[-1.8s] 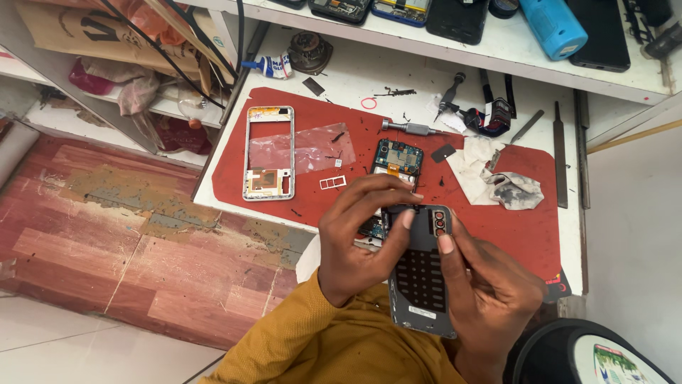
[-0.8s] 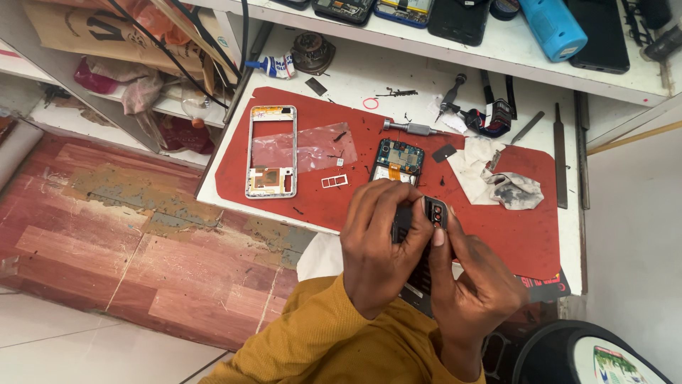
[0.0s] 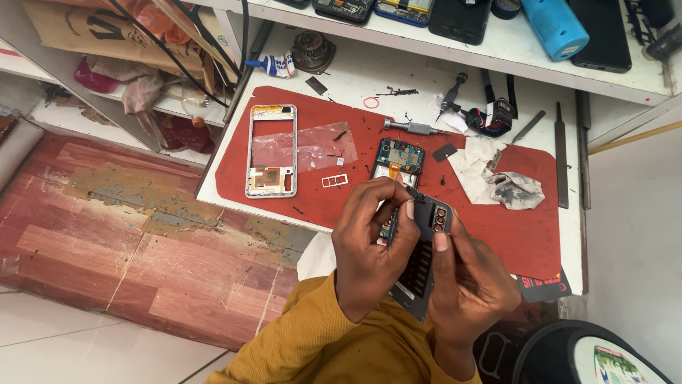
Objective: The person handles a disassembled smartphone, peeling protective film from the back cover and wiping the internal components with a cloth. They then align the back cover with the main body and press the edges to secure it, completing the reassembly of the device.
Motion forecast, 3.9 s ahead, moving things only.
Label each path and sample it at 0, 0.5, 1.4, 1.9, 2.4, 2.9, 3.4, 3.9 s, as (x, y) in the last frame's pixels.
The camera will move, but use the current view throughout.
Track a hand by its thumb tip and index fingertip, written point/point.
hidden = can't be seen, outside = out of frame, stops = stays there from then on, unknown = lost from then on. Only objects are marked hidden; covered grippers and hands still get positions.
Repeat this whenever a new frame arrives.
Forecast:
dark grey phone back cover: (420, 258) (420, 257) (428, 257) (424, 241) (442, 255) (439, 266) (423, 274) (433, 281)
left hand: (410, 207)/(404, 191) (424, 199)/(417, 191) (434, 205)/(430, 201) (444, 214)/(423, 204) (427, 205)/(424, 186) (412, 202)/(396, 213) (419, 219)/(438, 198) (427, 226)/(436, 209)
right hand: (444, 234)/(459, 216) (442, 231)/(456, 212) (456, 237)/(469, 220) (453, 237)/(467, 220) (477, 239)/(495, 226) (479, 239)/(494, 221) (458, 244)/(474, 224) (465, 247)/(480, 223)

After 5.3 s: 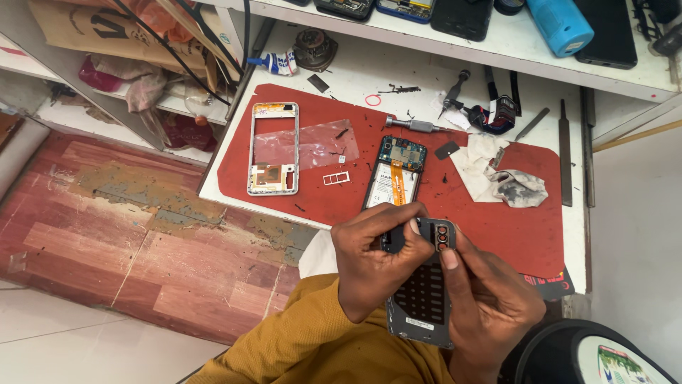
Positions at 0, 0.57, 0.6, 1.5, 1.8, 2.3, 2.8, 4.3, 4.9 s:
dark grey phone back cover: (423, 282) (438, 277) (440, 276) (431, 279) (430, 279) (433, 280) (441, 280) (441, 282) (455, 274)
left hand: (420, 225)/(423, 209) (383, 200)/(408, 200) (384, 201)/(409, 201) (416, 224)/(421, 209) (417, 221)/(422, 205) (420, 220)/(423, 207) (404, 205)/(418, 197) (402, 217)/(398, 208) (374, 239)/(375, 252)
right hand: (451, 253)/(463, 231) (474, 243)/(489, 221) (477, 242)/(492, 220) (463, 247)/(478, 226) (462, 249)/(477, 228) (464, 250)/(479, 231) (473, 248)/(491, 225) (473, 244)/(486, 220) (493, 240)/(508, 218)

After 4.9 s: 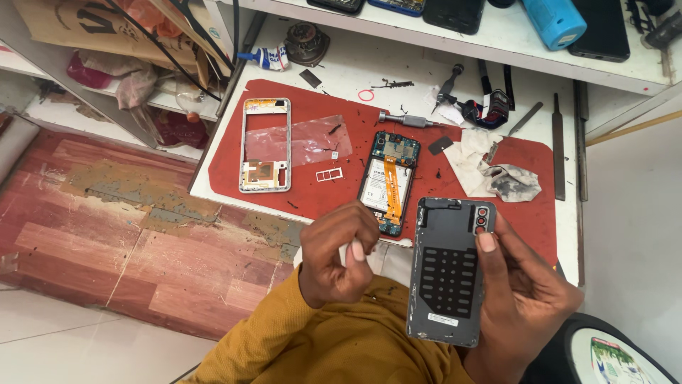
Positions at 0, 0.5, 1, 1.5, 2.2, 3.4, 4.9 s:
dark grey phone back cover: (450, 271) (445, 266) (385, 275) (368, 285) (371, 285) (373, 299) (377, 280)
left hand: (368, 237)/(369, 250) (362, 206)/(374, 197) (391, 260)/(397, 253) (395, 259)/(391, 259) (395, 260)/(398, 257) (392, 265)/(390, 268) (388, 245)/(393, 246)
right hand: (487, 236)/(502, 215) (484, 234)/(503, 213) (437, 239)/(439, 209) (416, 243)/(419, 235) (417, 242)/(415, 233) (417, 250)/(409, 243) (432, 226)/(416, 216)

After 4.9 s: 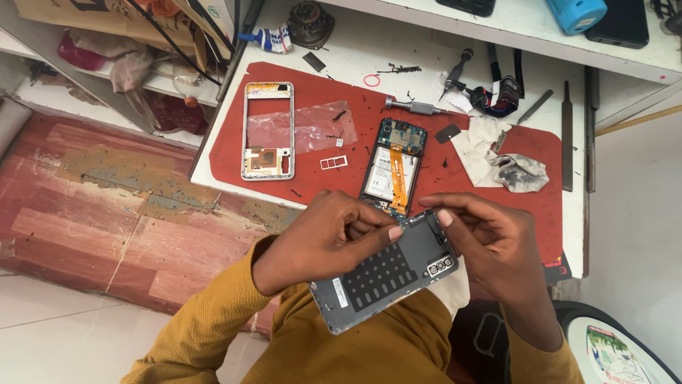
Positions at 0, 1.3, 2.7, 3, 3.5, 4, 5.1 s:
dark grey phone back cover: (384, 271) (389, 264) (447, 255) (565, 234) (339, 203) (330, 140) (330, 140)
phone body with exposed battery and circuit board: (393, 171) (393, 171) (393, 171) (393, 171) (393, 171) (390, 172) (486, 200)
left hand: (396, 236)/(402, 237) (407, 230)/(406, 229) (419, 214)/(431, 183) (350, 192)/(343, 184) (354, 198)/(332, 166) (373, 177)/(346, 105) (421, 170)/(488, 143)
right hand: (441, 217)/(425, 206) (448, 203)/(444, 189) (488, 238)/(484, 230) (629, 244)/(590, 227) (471, 191)/(456, 185) (387, 205)/(434, 129) (542, 181)/(546, 137)

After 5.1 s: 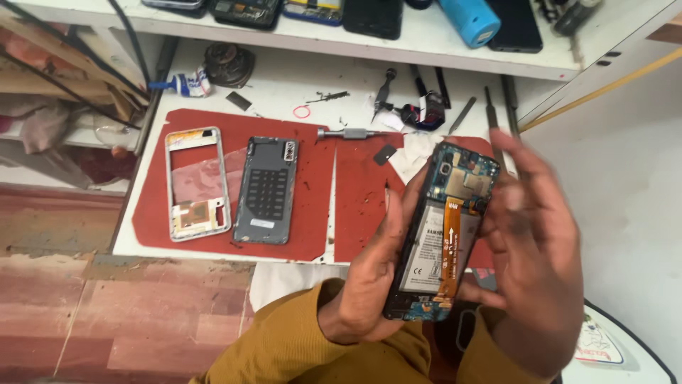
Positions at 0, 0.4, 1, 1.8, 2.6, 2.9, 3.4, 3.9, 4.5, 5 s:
phone body with exposed battery and circuit board: (442, 231) (437, 217) (400, 211) (380, 218) (368, 214) (350, 192) (337, 186) (377, 215) (363, 225) (300, 238)
crumpled stained wiping cloth: (487, 176) (487, 176) (487, 176) (544, 149) (388, 189) (482, 190) (539, 178) (427, 170) (418, 179) (479, 162)
left hand: (382, 194)/(449, 155) (386, 189)/(416, 140) (349, 176)/(410, 139) (355, 181)/(395, 136) (328, 175)/(371, 126) (304, 150)/(359, 116) (288, 154)/(316, 104) (380, 199)/(406, 146) (337, 184)/(370, 147) (275, 197)/(324, 155)
right hand: (505, 189)/(506, 143) (472, 259)/(470, 202) (554, 155)/(557, 143) (557, 164)/(569, 162) (406, 220)/(402, 201) (485, 216)/(491, 205) (527, 206)/(531, 198) (407, 230)/(432, 176) (421, 186)/(425, 174) (492, 178)/(500, 167)

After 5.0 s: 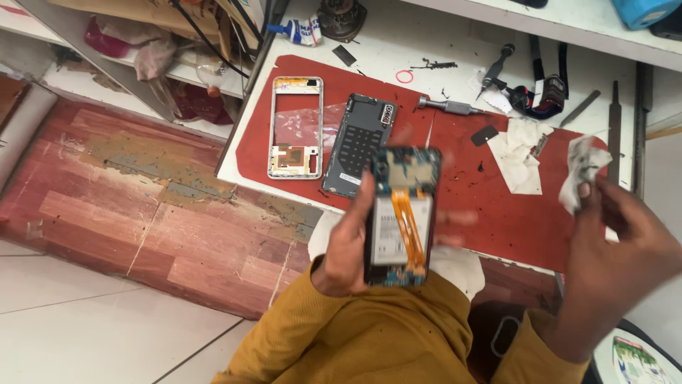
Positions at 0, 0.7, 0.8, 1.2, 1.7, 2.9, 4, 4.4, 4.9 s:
phone body with exposed battery and circuit board: (402, 217) (393, 284) (392, 285) (391, 286) (416, 201) (413, 214) (441, 219) (540, 219) (505, 178)
white phone mid-frame: (296, 128) (300, 129) (298, 128) (449, 133) (487, 177) (411, 206) (446, 216) (551, 235) (520, 185)
crumpled stained wiping cloth: (582, 171) (561, 160) stops
left hand: (361, 171)/(413, 136) (387, 315)/(428, 244) (387, 315)/(424, 247) (391, 315)/(430, 246) (461, 217)/(445, 183) (372, 175)/(429, 156) (406, 201)/(460, 164) (499, 236)/(540, 192) (476, 186)/(514, 182)
right hand: (586, 191)/(597, 181) (309, 183)/(303, 144) (308, 181)/(302, 141) (389, 157)/(401, 138) (505, 183)/(488, 201) (442, 207)/(450, 181) (484, 203)/(488, 181) (590, 222)/(555, 201) (563, 190)/(534, 181)

